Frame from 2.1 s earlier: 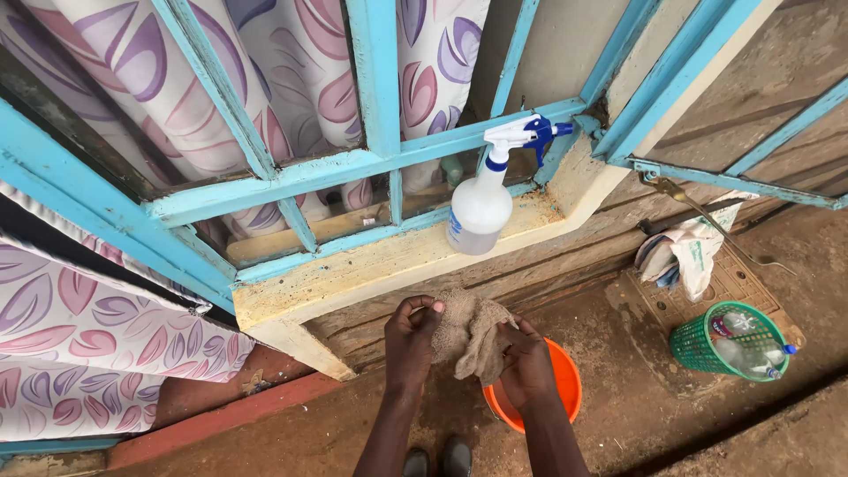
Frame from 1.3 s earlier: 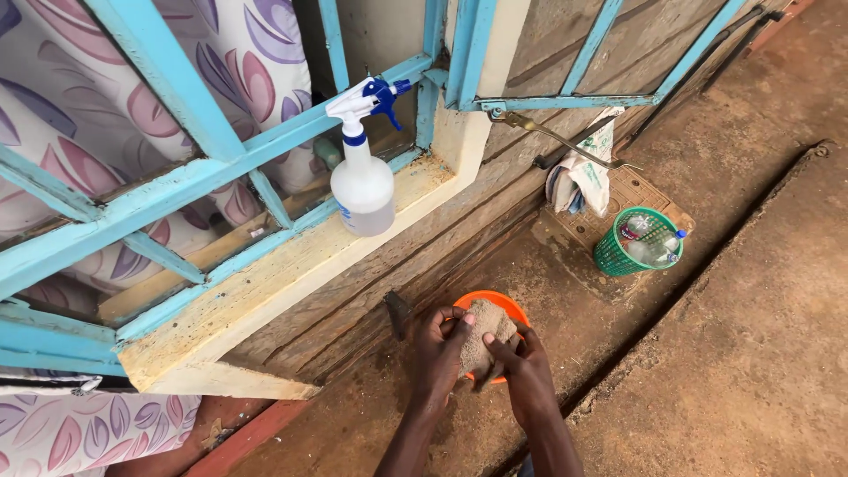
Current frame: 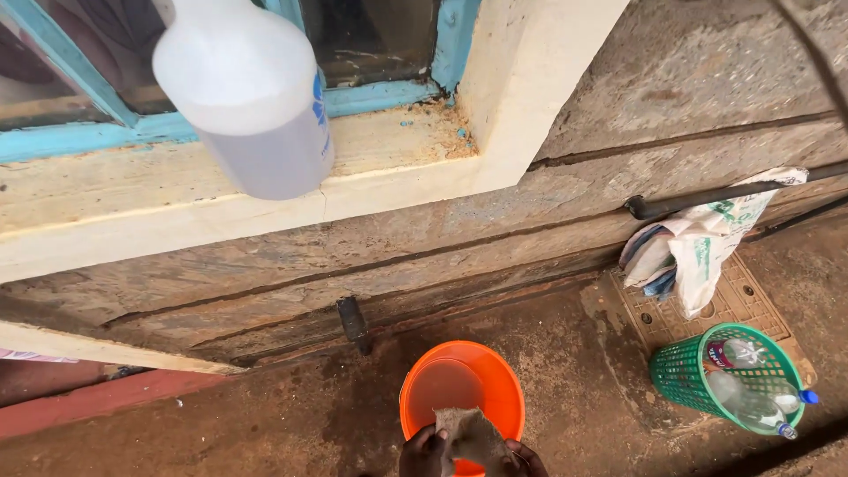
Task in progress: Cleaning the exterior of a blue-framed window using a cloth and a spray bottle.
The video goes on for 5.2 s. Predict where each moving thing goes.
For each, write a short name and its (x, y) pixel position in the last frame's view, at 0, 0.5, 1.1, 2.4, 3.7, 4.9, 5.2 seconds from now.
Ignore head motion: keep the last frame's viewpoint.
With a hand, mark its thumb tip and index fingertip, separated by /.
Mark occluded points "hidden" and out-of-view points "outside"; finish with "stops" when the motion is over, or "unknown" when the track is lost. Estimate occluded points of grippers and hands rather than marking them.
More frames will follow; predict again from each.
beige cleaning cloth: (466, 437) (434, 395) (421, 369) hidden (366, 468) stops
white spray bottle with blue nozzle: (245, 86) (245, 86) (245, 86) (379, 189) (460, 303) outside outside
left hand: (443, 430)/(444, 429) (392, 371)/(396, 388) (388, 359)/(370, 336) (351, 267)/(190, 170) outside/(358, 352) outside outside
right hand: (505, 453)/(509, 442) (482, 395)/(481, 385) (474, 363)/(473, 352) (308, 163)/(376, 106) (530, 236)/(490, 442) outside outside

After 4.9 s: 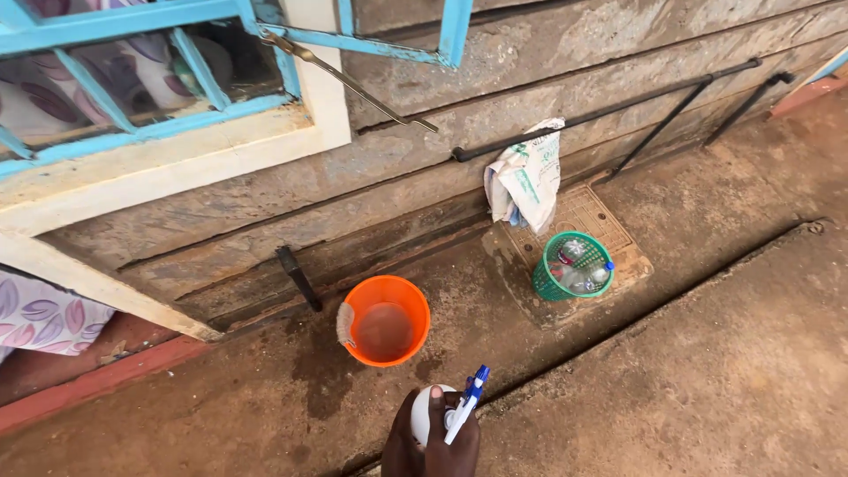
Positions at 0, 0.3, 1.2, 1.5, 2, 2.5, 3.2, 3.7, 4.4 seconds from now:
white spray bottle with blue nozzle: (437, 415) (438, 462) (438, 441) (437, 442) (451, 437) (451, 437) hidden hidden hidden
blue-framed window sash: (364, 24) (364, 24) (364, 24) (364, 24) (364, 24) (364, 24) (364, 24) outside outside
brass window stay arm: (351, 83) (351, 83) (351, 83) (351, 83) (351, 83) (351, 83) (351, 83) (427, 145) (384, 198)
left hand: (425, 403)/(442, 401) (434, 442)/(419, 428) (420, 430)/(426, 430) (427, 444)/(433, 442) (438, 442)/(444, 438) (423, 314)/(445, 298) (434, 99)/(449, 84) (437, 95)/(415, 112) (407, 162)/(392, 143)
right hand: (431, 399)/(437, 405) (436, 418)/(445, 422) (431, 435)/(440, 437) (432, 446)/(442, 443) (450, 457)/(453, 450) (508, 350)/(492, 327) (573, 111)/(542, 98) outside outside

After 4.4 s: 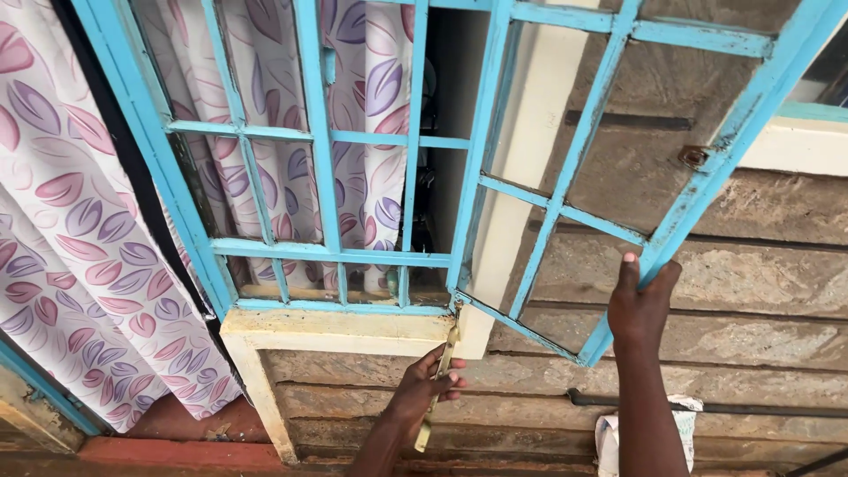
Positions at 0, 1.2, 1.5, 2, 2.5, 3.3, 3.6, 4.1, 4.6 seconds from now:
blue-framed window sash: (590, 146) (417, 110) (406, 96) (397, 69) (430, 61) (459, 63) (466, 72) (452, 71) (459, 61)
brass window stay arm: (440, 375) (362, 221) (383, 219) hidden hidden hidden hidden hidden hidden
left hand: (456, 373)/(453, 346) (378, 242)/(385, 250) (386, 239)/(382, 237) (401, 263)/(414, 266) (311, 159)/(334, 159) (343, 147)/(306, 126) (342, 145)/(308, 143) (331, 143)/(315, 153) (339, 158)/(318, 147)
right hand: (629, 252)/(648, 258) (406, 275)/(425, 282) (367, 278)/(369, 294) (324, 275)/(332, 282) (335, 226)/(345, 236) (357, 193)/(374, 149) (354, 198)/(365, 152) (334, 200)/(356, 144) (335, 194)/(365, 141)

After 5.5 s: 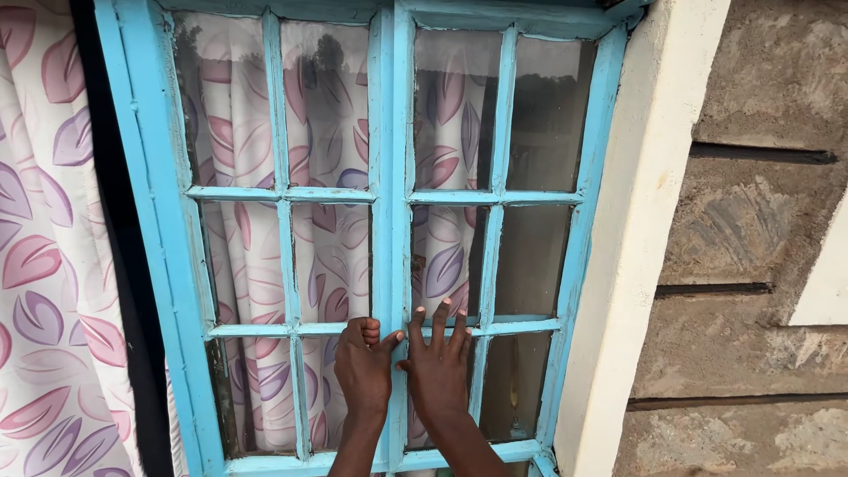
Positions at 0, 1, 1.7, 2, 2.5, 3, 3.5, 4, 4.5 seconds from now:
blue-framed window sash: (493, 245) (454, 275) stops
left hand: (401, 334)/(376, 330) (394, 391)/(378, 362) outside outside outside outside outside outside outside
right hand: (400, 364)/(419, 309) (441, 403)/(419, 348) outside outside outside outside outside outside outside

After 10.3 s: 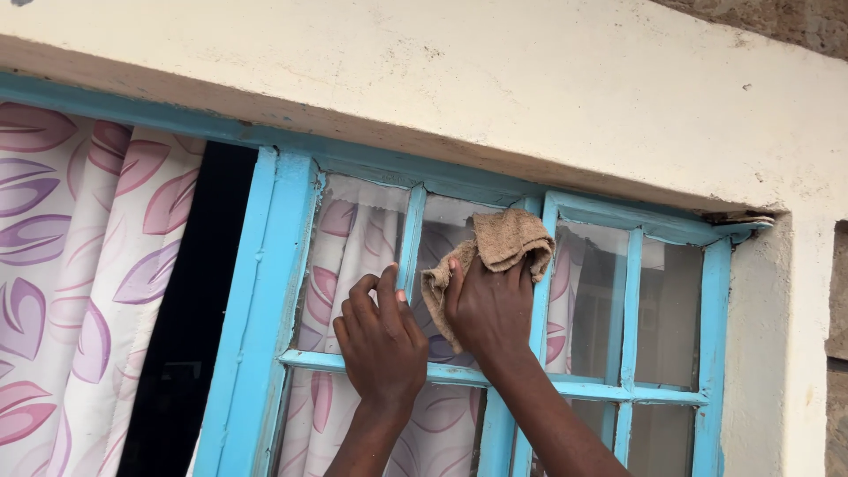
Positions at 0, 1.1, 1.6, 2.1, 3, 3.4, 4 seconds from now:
beige cleaning cloth: (493, 254) (581, 235) (560, 229) (583, 213) (580, 216) (631, 241) (641, 323)
left hand: (397, 300)/(387, 269) (385, 310)/(382, 283) (451, 315)/(447, 284) (490, 281)/(469, 249) (485, 291)/(466, 260) (478, 296)/(461, 266) (481, 298)/(465, 266)
right hand: (453, 260)/(482, 249) (545, 255)/(556, 227) (532, 251)/(543, 221) (548, 221)/(576, 195) (552, 226)/(573, 206) (578, 246)/(608, 225) (601, 350)/(620, 322)

